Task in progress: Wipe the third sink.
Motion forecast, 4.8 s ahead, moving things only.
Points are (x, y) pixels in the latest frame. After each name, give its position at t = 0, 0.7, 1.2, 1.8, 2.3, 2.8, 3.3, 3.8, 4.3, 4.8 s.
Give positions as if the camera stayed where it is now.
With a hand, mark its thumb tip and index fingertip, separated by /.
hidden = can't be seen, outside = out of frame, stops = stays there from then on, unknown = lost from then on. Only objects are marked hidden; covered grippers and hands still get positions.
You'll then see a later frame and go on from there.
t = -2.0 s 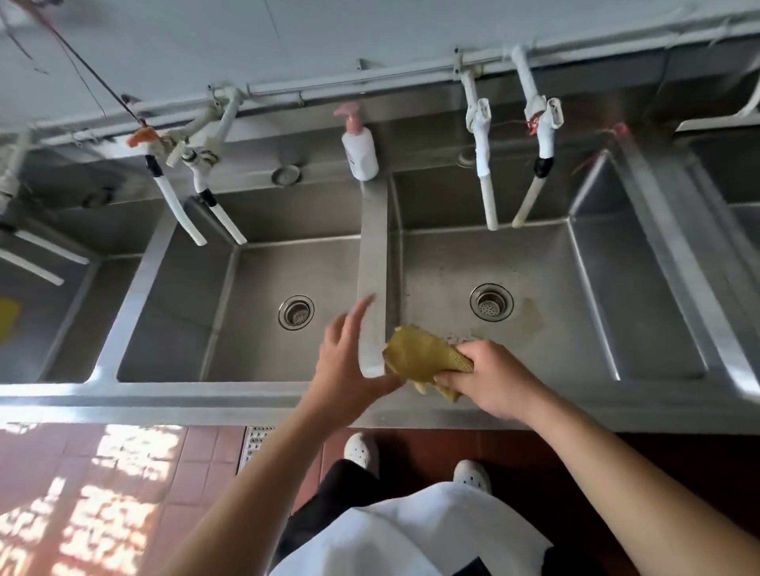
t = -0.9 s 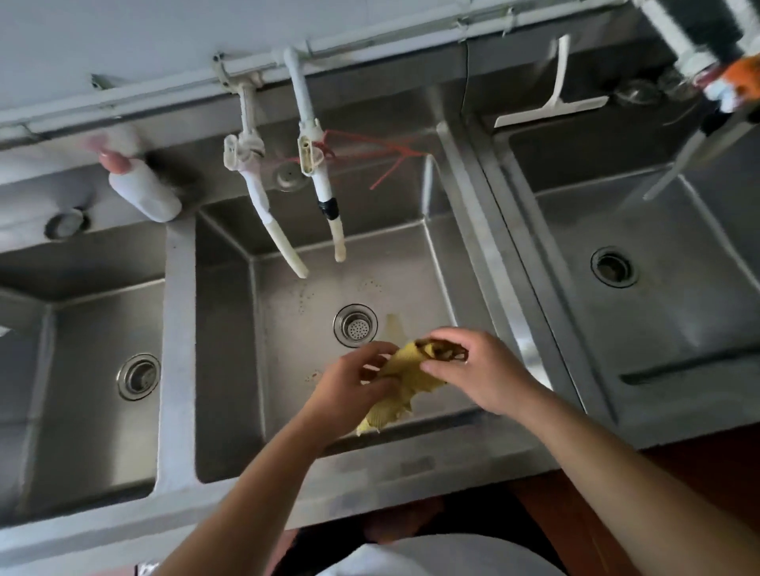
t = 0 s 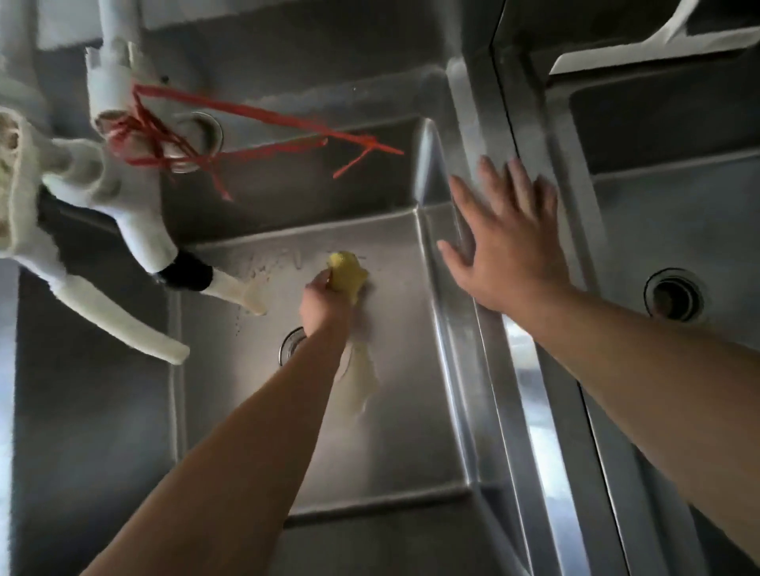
yellow cleaning cloth: (347, 274) (398, 221) (407, 309) (443, 457) (418, 438) (411, 401) (317, 450) (356, 384) (335, 410) (352, 309)
left hand: (340, 290)/(338, 269) (423, 248)/(414, 214) (425, 348)/(431, 307) (421, 506)/(428, 497) (223, 454)/(210, 419) (242, 456)/(217, 417) (237, 457)/(218, 413) (234, 460)/(219, 412) (238, 462)/(220, 410) (244, 463)/(221, 408)
right hand: (443, 242)/(461, 180) (453, 233)/(467, 175) (451, 236)/(465, 175) (423, 368)/(416, 339) (408, 475)/(427, 438) (411, 414)/(418, 397) (316, 470)/(296, 463) (373, 383)/(354, 375) (346, 435)/(325, 419) (350, 300)/(339, 288)

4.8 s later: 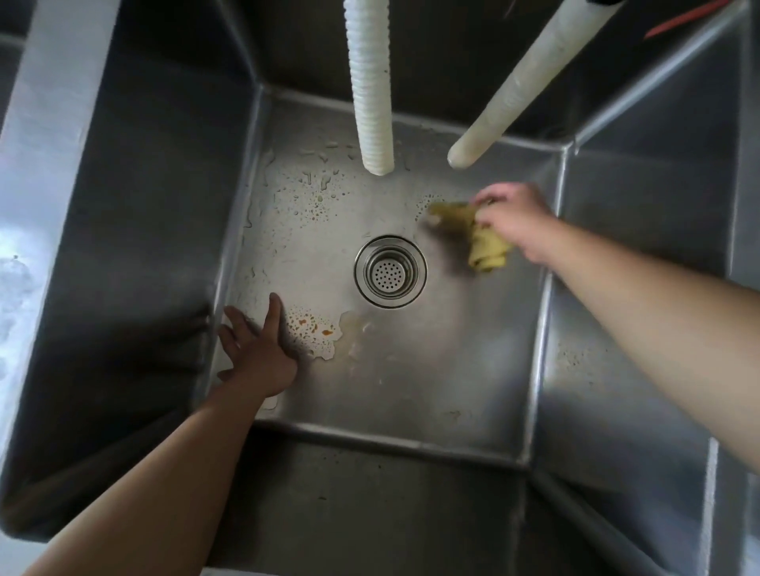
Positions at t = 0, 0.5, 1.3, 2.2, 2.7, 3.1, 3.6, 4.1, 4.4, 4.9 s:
yellow cleaning cloth: (473, 232) (408, 225) (429, 293) (419, 264) (397, 263) (402, 272) (431, 270) (417, 268) (385, 274) (328, 265)
left hand: (283, 363)/(273, 294) (281, 361)/(276, 290) (329, 319)/(308, 271) (399, 262)/(400, 245) (398, 253)/(396, 243) (403, 252)/(396, 245) (421, 285)/(418, 260) (371, 256)/(383, 239) (346, 267)/(363, 248) (241, 138)/(267, 94)
right hand: (478, 219)/(466, 202) (408, 260)/(406, 229) (435, 304)/(429, 268) (411, 285)/(417, 241) (404, 257)/(386, 245) (404, 266)/(392, 250) (418, 266)/(436, 273) (430, 281)/(428, 264) (391, 306)/(400, 273) (349, 269)/(348, 275)

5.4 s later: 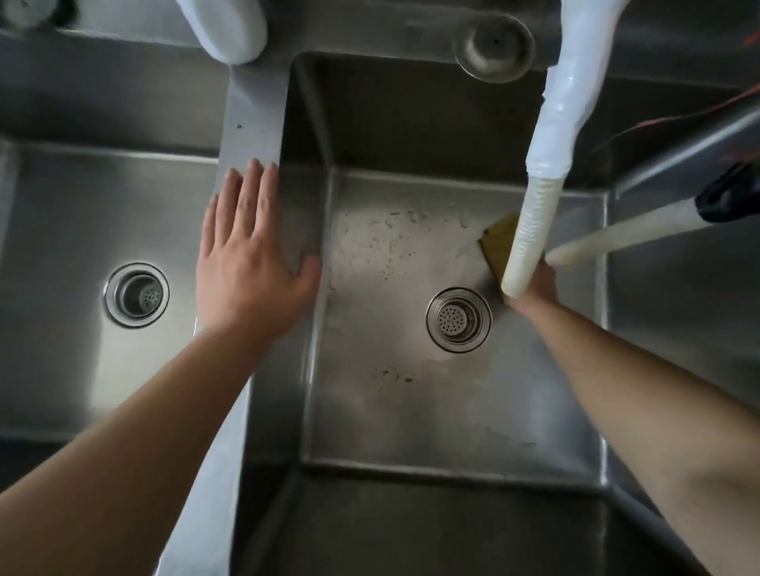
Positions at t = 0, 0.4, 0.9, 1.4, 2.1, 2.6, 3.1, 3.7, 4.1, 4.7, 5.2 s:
yellow cleaning cloth: (499, 245) (412, 209) (367, 304) (372, 188) (338, 379) (357, 416) (361, 413) (454, 369) (517, 471) (426, 354) (543, 355)
left hand: (308, 252)/(268, 164) (304, 250)/(265, 165) (304, 252)/(267, 166) (301, 259)/(267, 170) (295, 246)/(267, 168) (269, 446)/(232, 373) (265, 513)/(220, 442) (267, 518)/(217, 437) stops
right hand: (494, 272)/(519, 262) (416, 237)/(416, 205) (382, 310)/(364, 290) (348, 215)/(361, 177) (342, 421)/(324, 416) (377, 468)/(358, 446) (384, 458)/(374, 433) (475, 402)/(465, 371) (516, 457)/(515, 458) (438, 342)/(451, 337) (533, 374)/(547, 359)

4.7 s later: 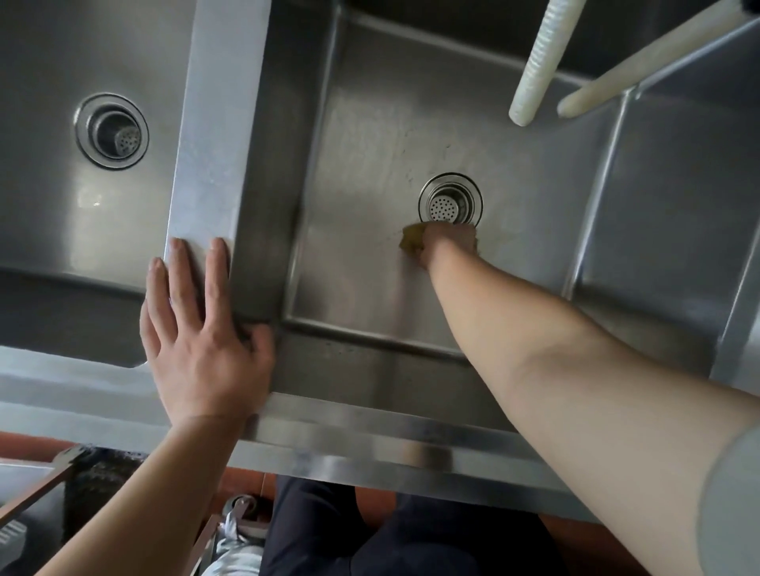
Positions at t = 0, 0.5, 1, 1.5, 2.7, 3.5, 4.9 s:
yellow cleaning cloth: (414, 239) (527, 246) (461, 208) (379, 277) (440, 260) (465, 253) (487, 282)
left hand: (252, 327)/(206, 244) (252, 328)/(206, 244) (251, 325)/(205, 246) (253, 325)/(208, 247) (262, 331)/(213, 243) (449, 259)/(456, 243) (447, 296)/(459, 293)
right hand: (428, 226)/(441, 226) (513, 262)/(530, 250) (451, 222)/(464, 205) (392, 299)/(381, 269) (449, 262)/(452, 247) (474, 241)/(471, 243) (499, 316)/(495, 316)

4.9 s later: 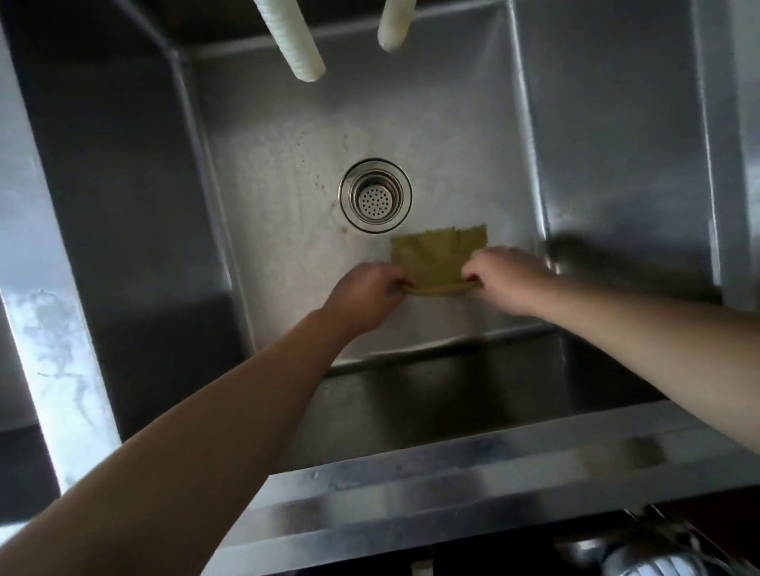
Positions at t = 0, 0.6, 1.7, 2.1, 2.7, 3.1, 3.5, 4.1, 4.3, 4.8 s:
yellow cleaning cloth: (438, 259) (451, 264) (295, 116) (388, 166) (410, 140) (395, 196) (277, 217) (399, 195) (401, 206) (391, 237)
left hand: (400, 292)/(414, 283) (436, 300)/(448, 272) (291, 128)/(291, 115) (365, 181)/(381, 171) (377, 149)/(403, 135) (354, 196)/(379, 181) (283, 244)/(274, 217) (402, 207)/(401, 178) (381, 228)/(389, 192) (393, 227)/(396, 217)
right hand: (467, 290)/(464, 291) (484, 260)/(479, 217) (439, 272)/(441, 195) (441, 275)/(441, 195) (447, 271)/(441, 194) (443, 276)/(441, 195) (437, 280)/(439, 197) (438, 278)/(442, 197) (441, 274)/(443, 200) (395, 215)/(385, 183)

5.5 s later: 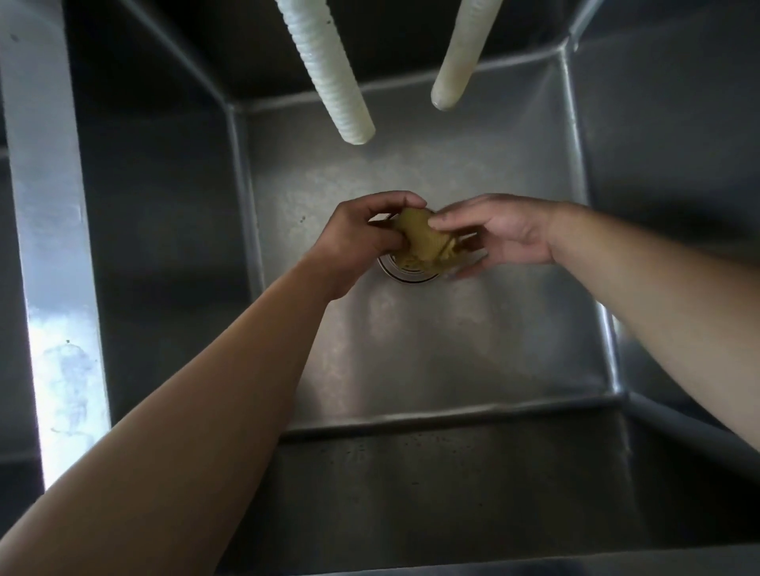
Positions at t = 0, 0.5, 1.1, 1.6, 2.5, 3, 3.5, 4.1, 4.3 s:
yellow cleaning cloth: (424, 239) (414, 229) (411, 220) (412, 226) (440, 305) (526, 217) (514, 265) (505, 396) (477, 356)
left hand: (399, 250)/(420, 211) (409, 208)/(416, 197) (405, 211)/(413, 216) (406, 222)/(418, 225) (428, 302)/(436, 292) (378, 281)/(370, 254) (340, 354)/(327, 296) (347, 358)/(330, 295) (347, 356)/(330, 295)
right hand: (429, 228)/(419, 238) (415, 241)/(413, 230) (428, 224)/(429, 232) (435, 225)/(433, 233) (452, 311)/(443, 299) (519, 253)/(537, 235) (519, 300)/(519, 259) (508, 410)/(521, 401) (475, 368)/(476, 343)

